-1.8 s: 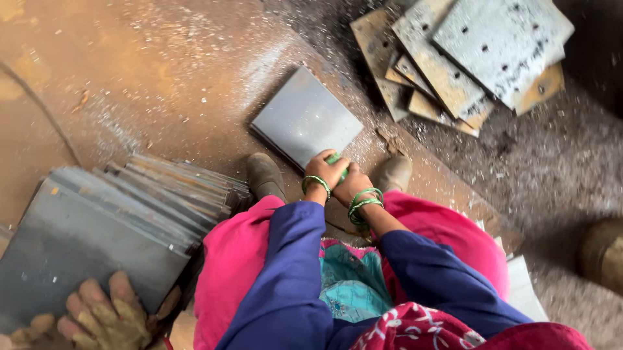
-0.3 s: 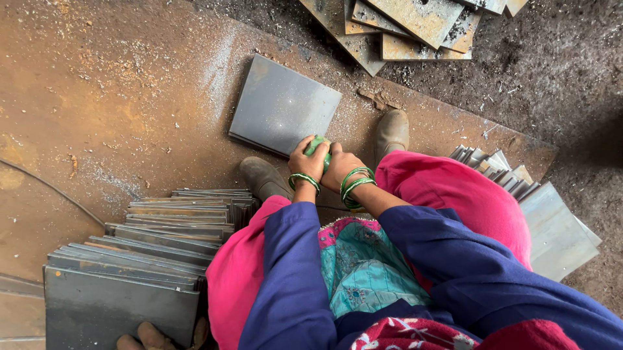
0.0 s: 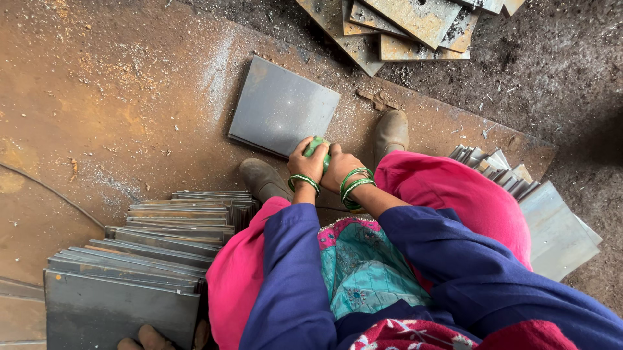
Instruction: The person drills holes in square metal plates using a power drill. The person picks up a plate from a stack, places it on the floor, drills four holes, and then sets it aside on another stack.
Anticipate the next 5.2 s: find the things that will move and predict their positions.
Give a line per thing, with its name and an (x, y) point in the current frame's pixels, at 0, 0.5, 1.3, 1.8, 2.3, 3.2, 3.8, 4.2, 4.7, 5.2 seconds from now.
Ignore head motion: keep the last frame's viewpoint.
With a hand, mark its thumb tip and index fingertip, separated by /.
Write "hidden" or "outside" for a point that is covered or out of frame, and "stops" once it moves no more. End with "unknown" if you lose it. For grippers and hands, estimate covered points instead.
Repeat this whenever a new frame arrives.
green power drill: (317, 152) (317, 151) (316, 150) (315, 149) (316, 148) (373, 133) (355, 123) (355, 117) stops
left hand: (325, 143)/(311, 137) (325, 144)/(311, 137) (323, 143)/(309, 136) (323, 142)/(310, 135) (325, 142)/(311, 135) (388, 121)/(377, 111) (388, 101)/(383, 93) (387, 96)/(383, 89) (386, 94)/(381, 86) (385, 92)/(381, 85)
right hand: (318, 173)/(338, 153) (316, 173)/(337, 153) (317, 173)/(336, 153) (317, 172)/(336, 151) (316, 172)/(337, 151) (379, 158)/(380, 140) (379, 142)/(377, 122) (377, 134)/(381, 116) (380, 133)/(382, 116) (375, 133)/(377, 116)

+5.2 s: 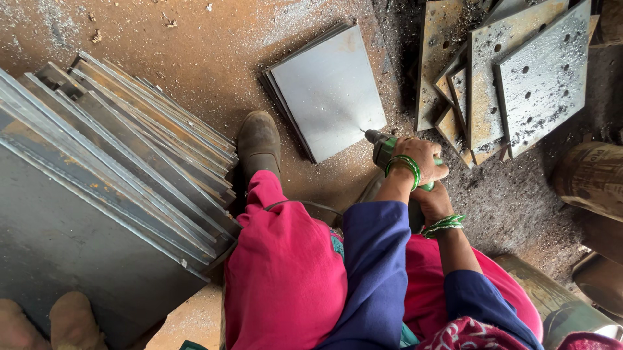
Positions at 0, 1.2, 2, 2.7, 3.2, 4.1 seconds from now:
left hand: (444, 169)/(436, 158) (443, 168)/(434, 158) (433, 166)/(424, 157) (425, 162)/(418, 154) (416, 159)/(409, 152) (407, 158)/(401, 154)
right hand: (407, 189)/(410, 174) (405, 188)/(409, 174) (395, 176)/(399, 171) (388, 182)/(401, 168) (381, 180)/(399, 168) (366, 177)/(388, 167)

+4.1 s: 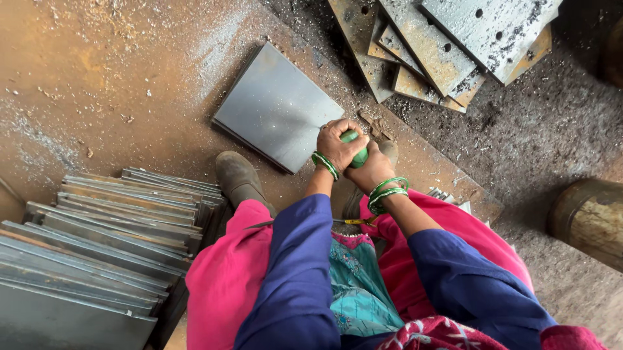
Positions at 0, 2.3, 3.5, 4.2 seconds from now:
green power drill: (354, 148) (343, 144) stops
left hand: (366, 137)/(359, 136) (353, 135)/(350, 131) stops

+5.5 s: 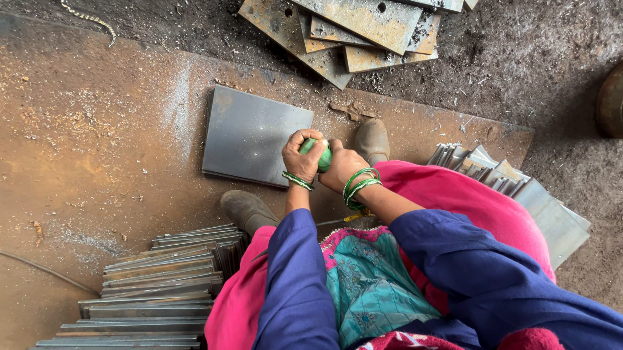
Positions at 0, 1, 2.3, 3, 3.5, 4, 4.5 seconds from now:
green power drill: (316, 153) (317, 153) (314, 153) (313, 149) (241, 162) (260, 186) (264, 201)
square gray metal plate: (257, 135) (257, 135) (257, 135) (257, 135) (257, 135) (257, 135) (278, 130)
left hand: (324, 140)/(318, 138) (325, 141)/(319, 139) (322, 141)/(317, 138) (317, 135)/(313, 131) (252, 164)/(250, 151) (266, 213)/(267, 184) (265, 231)/(276, 203)
right hand: (323, 174)/(335, 143) (322, 174)/(334, 141) (319, 173)/(332, 143) (322, 170)/(332, 140) (265, 212)/(262, 149) (321, 97)/(315, 92) (335, 120)/(334, 106)

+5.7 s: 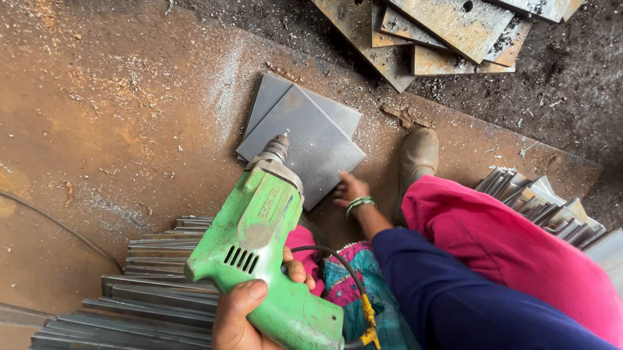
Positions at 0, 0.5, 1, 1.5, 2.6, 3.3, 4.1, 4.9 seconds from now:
green power drill: (261, 238) (232, 255) (189, 276) (193, 257) (183, 243) (197, 229) (309, 217) (390, 206)
square gray metal plate: (303, 145) (293, 137) (255, 110) (283, 130) (597, 237) outside stops
left hand: (256, 285)/(273, 237) (233, 302)/(248, 253) (204, 320)/(208, 264) (212, 292)/(213, 252) (195, 291)/(198, 235) (213, 277)/(210, 224) (325, 239)/(299, 205) (382, 234)/(373, 223)
right hand: (343, 170)/(348, 175) (318, 152)/(324, 155) (249, 117)/(260, 111) (296, 135)/(297, 130) (587, 219)/(584, 210) outside (293, 241)/(270, 219) (366, 204)/(355, 216)

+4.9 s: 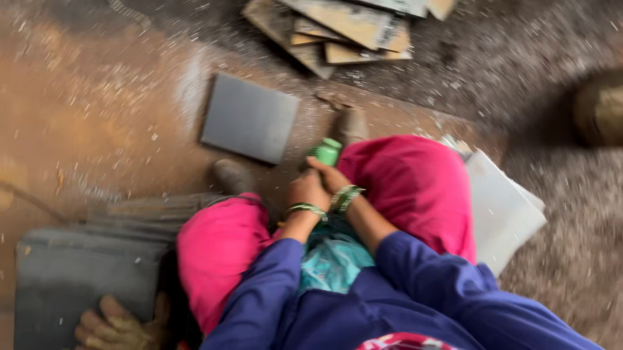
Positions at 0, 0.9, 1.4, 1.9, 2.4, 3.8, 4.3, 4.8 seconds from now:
green power drill: (326, 157) (305, 140) (307, 137) (308, 135) (306, 136) (303, 133) (296, 134) (293, 133)
left hand: (322, 180)/(316, 174) (327, 120)/(323, 124) (325, 109)/(326, 110) (326, 107)/(327, 108) (325, 109)/(326, 109) (312, 109)/(310, 111) (304, 110)/(304, 111) (303, 111)/(304, 112)
right hand: (307, 157)/(300, 168) (334, 167)/(332, 164) (338, 152)/(335, 149) (341, 150)/(338, 148) (334, 152)/(332, 149) (310, 150)/(318, 131) (306, 150)/(311, 134) (306, 150)/(313, 131)

